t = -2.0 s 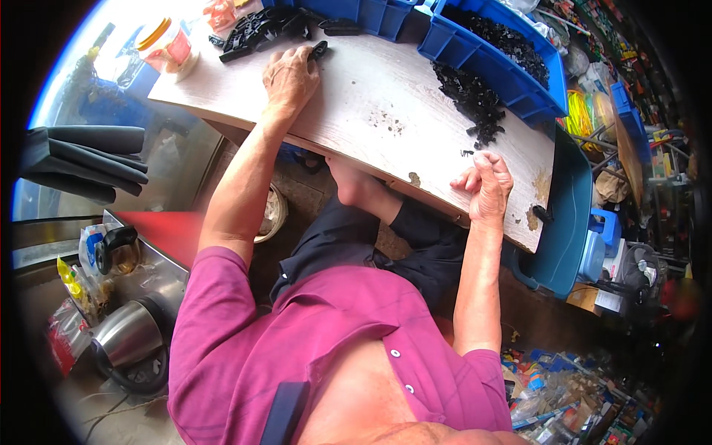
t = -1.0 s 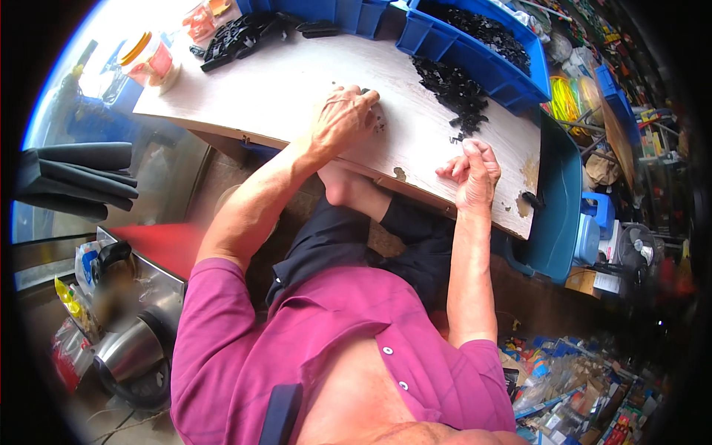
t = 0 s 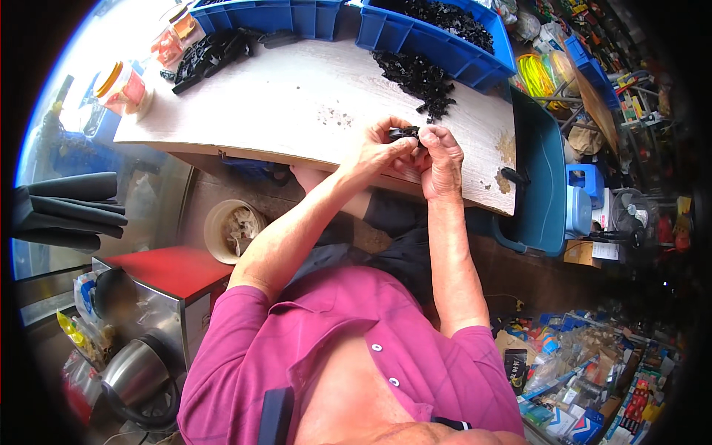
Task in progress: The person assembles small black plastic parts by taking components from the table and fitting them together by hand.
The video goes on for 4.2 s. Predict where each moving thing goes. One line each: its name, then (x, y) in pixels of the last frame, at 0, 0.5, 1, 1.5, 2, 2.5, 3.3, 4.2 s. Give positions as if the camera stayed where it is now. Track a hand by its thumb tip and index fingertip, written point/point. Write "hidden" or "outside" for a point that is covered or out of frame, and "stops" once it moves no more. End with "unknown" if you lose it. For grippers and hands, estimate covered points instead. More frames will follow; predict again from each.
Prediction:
black oblong plastic housing: (403, 133) (409, 134) (413, 143) (524, 158) hidden hidden hidden hidden
black oblong plastic housing: hidden hidden hidden hidden hidden hidden (302, 52) (340, 93)
left hand: (413, 142)/(413, 131) (405, 123)/(405, 127) (408, 129)/(409, 133) (412, 101)/(408, 93) (405, 111)/(403, 104) (417, 133)/(415, 127) (295, 60)/(297, 51) (335, 103)/(331, 95)
right hand: (426, 131)/(426, 131) (417, 129)/(419, 127) (423, 131)/(418, 143) (539, 163)/(530, 171) (477, 137)/(475, 138) (428, 128)/(426, 130) (434, 129)/(434, 133) (434, 126)/(431, 126)

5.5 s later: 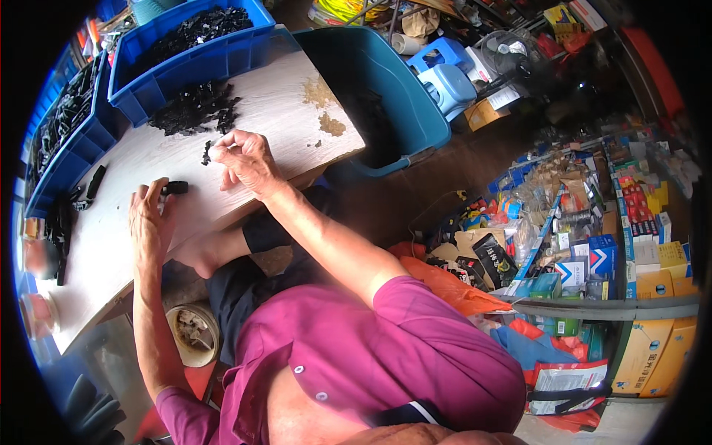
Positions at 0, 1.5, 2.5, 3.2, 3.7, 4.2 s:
black oblong plastic housing: (172, 188) (219, 168) hidden hidden hidden hidden
black oblong plastic housing: (96, 182) (96, 182) (96, 182) (106, 180) (115, 178) (163, 185)
small black plastic clip: (207, 146) (207, 146) (195, 158) (209, 165) (210, 163) (208, 155)
left hand: (166, 201)/(163, 184) (207, 166)/(211, 164) (190, 162)/(194, 161) (91, 171)/(88, 176) (118, 183)/(105, 173) (170, 186)/(163, 178)
right hand: (212, 152)/(218, 153) (220, 155)/(230, 167) (240, 133)/(239, 131) (218, 155)/(220, 153) (219, 153)/(220, 153) (220, 146)/(217, 146)

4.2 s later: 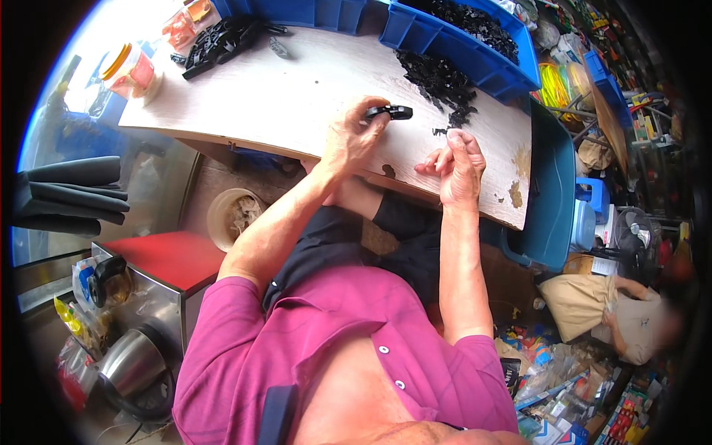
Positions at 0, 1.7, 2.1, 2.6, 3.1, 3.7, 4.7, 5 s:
black oblong plastic housing: (389, 112) (434, 143) (502, 153) (527, 160) stops
black oblong plastic housing: (280, 49) (280, 49) (280, 49) (280, 49) (280, 49) (325, 57) (365, 97) (376, 116)
small black plastic clip: hidden hidden hidden (448, 132) (439, 137) (438, 135) (430, 132) (432, 132)
left hand: (386, 118)/(385, 106) (431, 119)/(429, 109) (416, 95)/(417, 92) (441, 125)/(439, 129) (408, 107)/(404, 106) (325, 68)/(321, 58) (360, 103)/(362, 89) (363, 117)/(369, 102)
right hand: (454, 136)/(449, 133) (453, 139)/(446, 152) (515, 155)/(503, 176) (465, 134)/(461, 130) (449, 141)/(447, 140) (449, 138)/(446, 135) (441, 138)/(440, 136) (443, 138)/(443, 136)

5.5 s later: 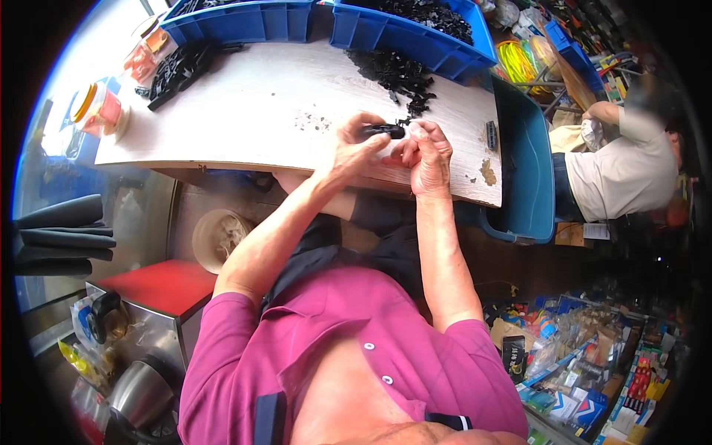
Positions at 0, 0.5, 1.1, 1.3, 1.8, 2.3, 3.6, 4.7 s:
black oblong plastic housing: (384, 131) (386, 130) (393, 135) (402, 137) (496, 141) (495, 150) stops
small black plastic clip: hidden hidden hidden hidden hidden (414, 126) (400, 130) (367, 130)
left hand: (389, 137)/(384, 125) (398, 132)/(399, 129) (387, 125)/(389, 127) (397, 126)/(400, 124) (384, 100)/(384, 96) (411, 122)/(410, 126) (271, 83)/(262, 79) (360, 124)/(363, 126)
right hand: (414, 129)/(412, 126) (405, 130)/(405, 126) (401, 125)/(395, 139) (415, 126)/(407, 142) (512, 144)/(497, 150) (425, 127)/(422, 128) (412, 129)/(411, 131) (373, 134)/(376, 126)

